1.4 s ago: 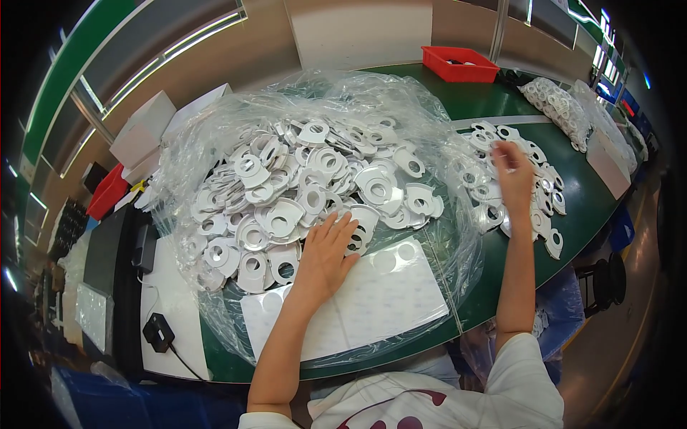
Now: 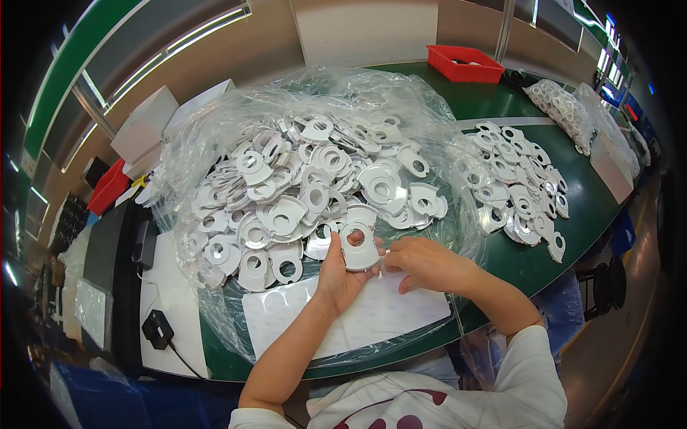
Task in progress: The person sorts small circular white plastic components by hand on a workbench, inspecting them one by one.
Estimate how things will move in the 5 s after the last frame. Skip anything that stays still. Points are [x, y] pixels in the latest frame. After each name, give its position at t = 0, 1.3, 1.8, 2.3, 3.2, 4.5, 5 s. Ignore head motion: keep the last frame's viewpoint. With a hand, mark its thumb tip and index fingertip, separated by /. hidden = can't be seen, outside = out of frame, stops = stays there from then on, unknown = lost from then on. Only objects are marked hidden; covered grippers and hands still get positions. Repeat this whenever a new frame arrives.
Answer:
white plastic plate with round hole: [359, 246] [364, 248] [364, 247] [369, 250] [386, 228] hidden hidden
white plastic plate with round hole: [320, 241] [320, 241] [320, 241] [320, 241] [320, 241] [355, 249] [350, 248]
left hand: [331, 232]/[368, 229] [338, 233]/[371, 236] [339, 233]/[371, 237] [341, 234]/[380, 238] [340, 230]/[380, 229] [332, 239]/[354, 237] [324, 235]/[355, 232]
right hand: [406, 288]/[402, 273] [375, 236]/[377, 236] [377, 239]/[381, 231] [382, 233]/[377, 230] [405, 209]/[405, 205] [398, 269]/[401, 258] [408, 281]/[413, 274]

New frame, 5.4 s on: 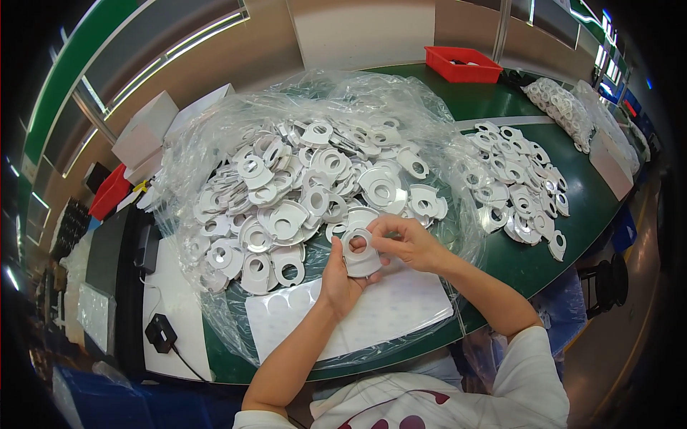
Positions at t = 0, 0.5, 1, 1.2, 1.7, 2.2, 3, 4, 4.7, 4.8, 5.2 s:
white plastic plate with round hole: [361, 252] [362, 252] [362, 253] [361, 253] [368, 256] [372, 263] [532, 156] hidden hidden hidden hidden
white plastic plate with round hole: [287, 219] [287, 219] [287, 219] [287, 219] [287, 219] [287, 219] [281, 227] [360, 255] [361, 253] [361, 253] [366, 256]
left hand: [334, 236]/[368, 238] [334, 237]/[368, 240] [334, 237]/[366, 242] [333, 238]/[364, 243] [337, 238]/[379, 244] [336, 240]/[386, 249] [295, 237]/[285, 227] [330, 235]/[369, 231] [336, 235]/[369, 232] [335, 236]/[370, 234] [338, 237]/[374, 239]
right hand: [373, 243]/[377, 246] [372, 244]/[375, 247] [372, 244]/[375, 246] [375, 247]/[377, 242] [378, 237]/[374, 234] [368, 253]/[391, 245] [534, 145]/[538, 139] [406, 312]/[407, 302] [426, 331]/[429, 326] [432, 336]/[437, 330] [377, 246]/[378, 248]

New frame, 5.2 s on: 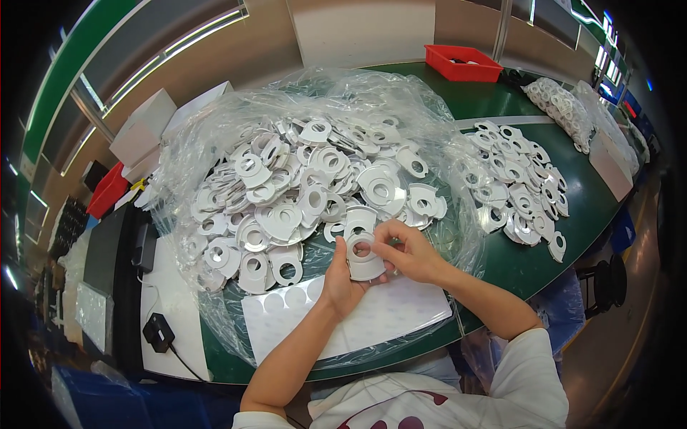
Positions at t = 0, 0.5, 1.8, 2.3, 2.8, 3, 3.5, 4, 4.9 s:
white plastic plate with round hole: [365, 256] [365, 257] [376, 263] [378, 267] [372, 269] [444, 164] hidden hidden hidden
white plastic plate with round hole: [283, 219] [283, 219] [283, 219] [283, 219] [283, 219] [283, 219] [280, 221] [320, 235] [335, 249]
left hand: [336, 238]/[373, 240] [335, 238]/[371, 242] [378, 258]/[380, 240] [340, 238]/[380, 234] [346, 234]/[388, 241] [331, 237]/[321, 219] [288, 238]/[271, 215] [322, 250]/[318, 242] [296, 237]/[336, 236]
right hand: [375, 247]/[377, 248] [373, 248]/[377, 246] [386, 242]/[385, 245] [384, 265]/[398, 248] [381, 249]/[394, 252] [469, 156]/[461, 170] [377, 305]/[373, 289] [375, 318]/[368, 302] [369, 332]/[365, 327]

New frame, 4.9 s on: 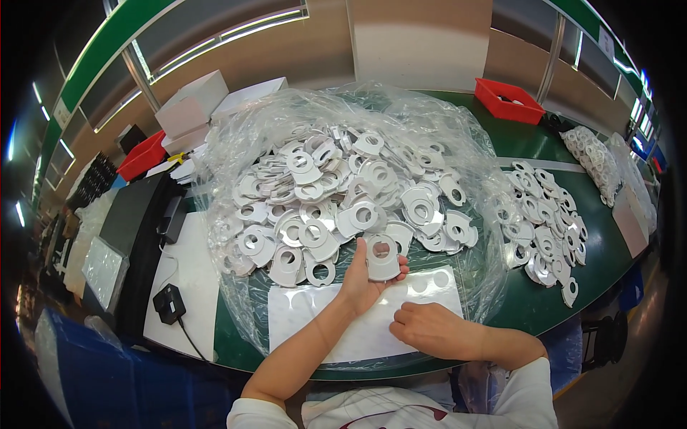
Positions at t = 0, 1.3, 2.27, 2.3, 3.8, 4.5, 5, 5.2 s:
white plastic plate with round hole: [382, 257] [388, 257] [393, 261] [393, 261] [392, 262] [408, 272] [427, 281] [433, 286]
left hand: [357, 238]/[392, 245] [368, 237]/[398, 246] [372, 239]/[402, 251] [372, 239]/[402, 251] [398, 259]/[403, 250] [418, 265]/[417, 251] [422, 249]/[436, 249] [437, 251]/[452, 255]
right hand: [409, 334]/[406, 329] [412, 312]/[416, 302] [408, 252]/[408, 251] [408, 252]/[409, 251] [410, 254]/[412, 250] [419, 253]/[426, 254] [451, 281]/[462, 264] [465, 273]/[467, 266]

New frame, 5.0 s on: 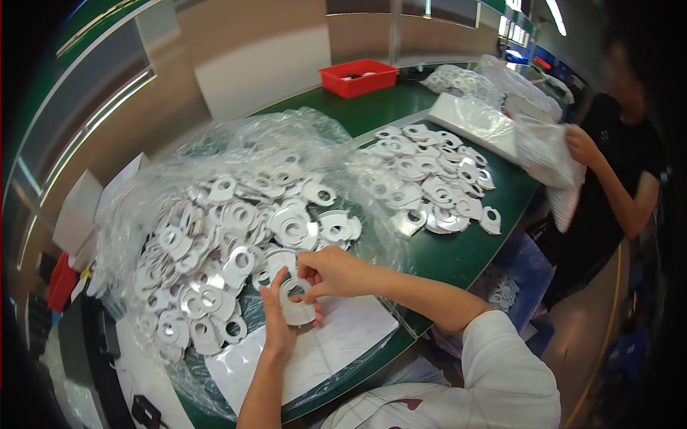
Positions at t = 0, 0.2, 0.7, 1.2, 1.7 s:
white plastic plate with round hole: [296, 301] [309, 302] [322, 303] [325, 289] [331, 293]
left hand: [256, 286]/[285, 271] [269, 281]/[301, 270] [285, 287]/[320, 280] [294, 286]/[321, 278] [311, 289]/[328, 288]
right hand: [304, 299]/[311, 276] [316, 284]/[318, 275] [322, 282]/[323, 281] [324, 270]/[318, 269] [322, 288]/[327, 266]

